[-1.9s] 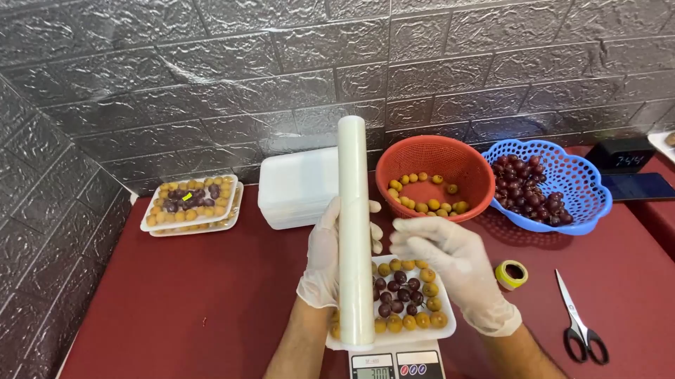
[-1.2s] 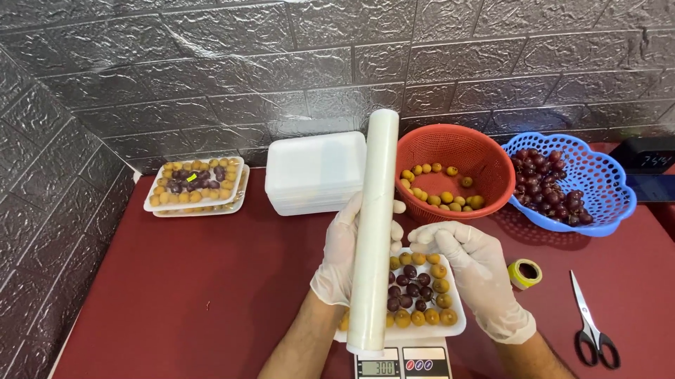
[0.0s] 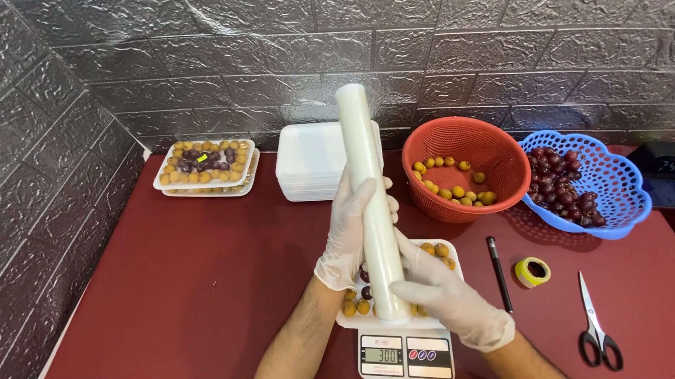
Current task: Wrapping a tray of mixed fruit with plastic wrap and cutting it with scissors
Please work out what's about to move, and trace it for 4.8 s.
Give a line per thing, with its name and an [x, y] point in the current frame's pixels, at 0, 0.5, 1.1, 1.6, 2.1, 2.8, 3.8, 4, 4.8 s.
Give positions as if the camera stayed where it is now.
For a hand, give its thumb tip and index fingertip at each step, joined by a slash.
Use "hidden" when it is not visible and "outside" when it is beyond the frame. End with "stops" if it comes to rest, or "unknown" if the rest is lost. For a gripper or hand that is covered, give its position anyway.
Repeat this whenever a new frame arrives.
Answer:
left hand: [375, 180]/[372, 156] [371, 178]/[364, 157] [367, 179]/[365, 158] [367, 181]/[367, 164] [367, 183]/[370, 165] [366, 182]/[369, 165] [368, 187]/[374, 164] [372, 188]/[377, 165] [387, 197]/[386, 163]
right hand: [389, 283]/[364, 219] [384, 288]/[362, 222] [383, 299]/[358, 230] [372, 311]/[356, 226] [372, 311]/[358, 229] [370, 311]/[359, 227] [381, 295]/[358, 231] [375, 291]/[363, 238] [375, 282]/[375, 237]

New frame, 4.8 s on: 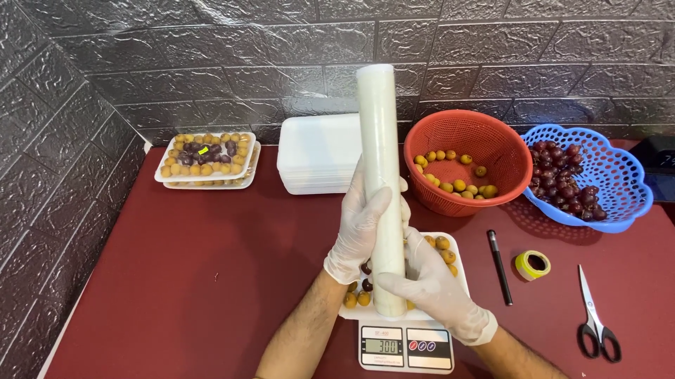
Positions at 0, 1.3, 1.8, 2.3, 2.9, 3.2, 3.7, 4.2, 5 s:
roll of plastic wrap: [383, 193] [392, 196] [391, 200] [390, 200] [397, 202] [407, 208] [410, 214] [405, 215] [413, 218]
left hand: [388, 189]/[387, 155] [402, 197]/[392, 154] [399, 195]/[400, 176] [392, 191]/[399, 176] [389, 189]/[404, 160] [402, 197]/[400, 156] [402, 196]/[416, 163] [392, 193]/[419, 178] [400, 198]/[421, 173]
right hand: [376, 274]/[376, 229] [387, 264]/[384, 234] [394, 264]/[385, 231] [407, 249]/[392, 231] [400, 260]/[412, 197] [398, 258]/[411, 197] [407, 260]/[418, 178] [407, 256]/[422, 183] [415, 249]/[420, 180]

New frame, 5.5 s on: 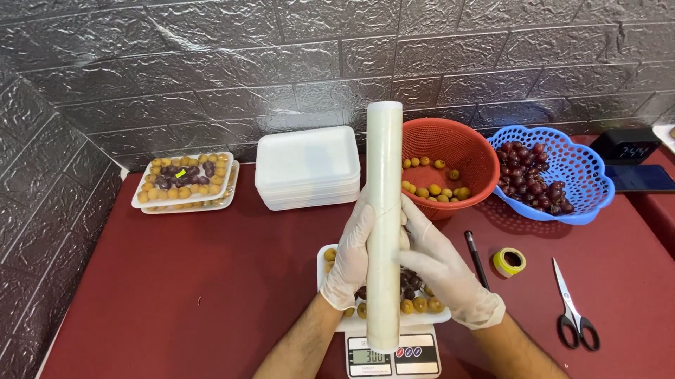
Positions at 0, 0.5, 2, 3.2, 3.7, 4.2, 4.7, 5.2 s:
roll of plastic wrap: [384, 227] [394, 228] [399, 233] [402, 236] [408, 243] [395, 250] [399, 255] [399, 255]
left hand: [369, 208]/[393, 188] [381, 214]/[387, 175] [383, 216]/[394, 180] [388, 216]/[397, 184] [394, 220]/[397, 184] [383, 229]/[380, 189] [386, 231]/[381, 194] [383, 233]/[377, 194]
right hand: [389, 250]/[383, 188] [383, 255]/[399, 196] [389, 244]/[393, 205] [404, 240]/[401, 195] [406, 236]/[403, 201] [395, 243]/[397, 186] [398, 233]/[386, 201] [397, 238]/[388, 200]

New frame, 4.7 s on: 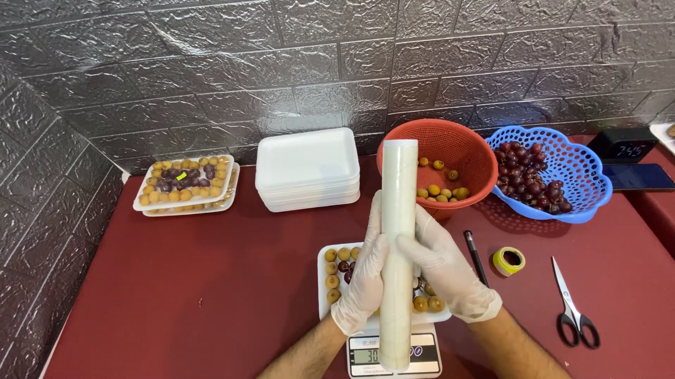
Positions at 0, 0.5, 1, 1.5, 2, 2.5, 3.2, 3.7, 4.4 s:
roll of plastic wrap: [398, 256] [397, 255] [398, 256] [405, 260] [403, 264] [409, 270] [400, 281] [393, 290] [395, 300]
left hand: [384, 232]/[379, 195] [381, 234]/[375, 195] [383, 234]/[377, 193] [395, 239]/[385, 202] [390, 240]/[385, 199] [395, 246]/[392, 207] [386, 256]/[379, 214] [377, 261]/[373, 219] [380, 276]/[373, 238]
right hand: [396, 234]/[384, 202] [395, 238]/[386, 201] [403, 234]/[386, 200] [398, 236]/[392, 212] [408, 236]/[394, 194] [406, 230]/[402, 202] [394, 237]/[391, 202] [397, 233]/[374, 217] [381, 243]/[384, 221]

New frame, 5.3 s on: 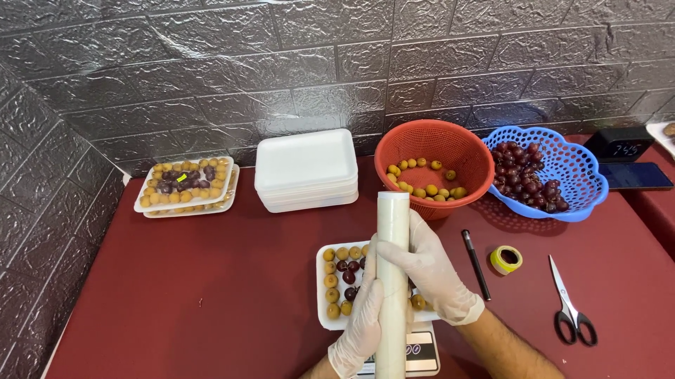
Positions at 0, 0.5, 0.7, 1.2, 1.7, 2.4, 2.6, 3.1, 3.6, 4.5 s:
left hand: [376, 279]/[374, 239] [370, 275]/[368, 236] [376, 281]/[374, 237] [372, 280]/[373, 239] [380, 283]/[376, 243] [380, 287]/[374, 247] [382, 289]/[376, 251] [376, 287]/[373, 242] [382, 293]/[378, 248] [383, 293]/[379, 253]
right hand: [378, 245]/[382, 227] [383, 243]/[374, 205] [382, 243]/[382, 221] [394, 237]/[388, 190] [383, 235]/[403, 178] [387, 235]/[395, 182] [386, 232]/[396, 186] [395, 237]/[393, 187] [398, 232]/[392, 201] [411, 225]/[397, 207]

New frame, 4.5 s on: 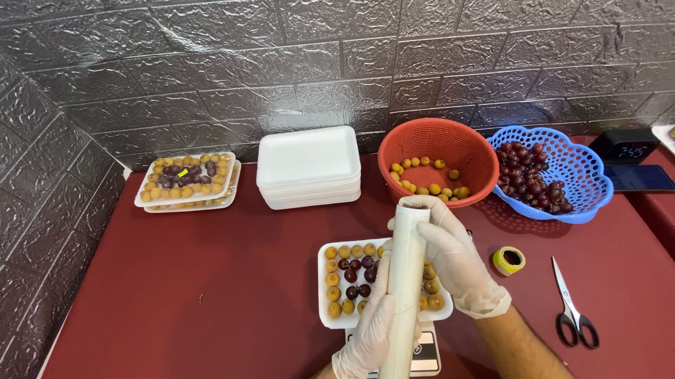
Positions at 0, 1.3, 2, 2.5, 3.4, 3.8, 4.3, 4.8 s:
roll of plastic wrap: [402, 310] [408, 313] [408, 313] [388, 294] [386, 268] [385, 273] [384, 269] [382, 285]
left hand: [387, 292]/[383, 252] [398, 304]/[388, 258] [398, 303]/[390, 260] [381, 273]/[390, 257] [394, 256]/[370, 230] [389, 261]/[365, 231] [394, 263]/[367, 230] [400, 268]/[383, 253]
right hand: [417, 224]/[403, 205] [411, 223]/[413, 214] [411, 223]/[412, 214] [419, 216]/[405, 200] [401, 262]/[398, 264] [403, 258]/[404, 277] [403, 260]/[400, 269] [407, 257]/[407, 274]

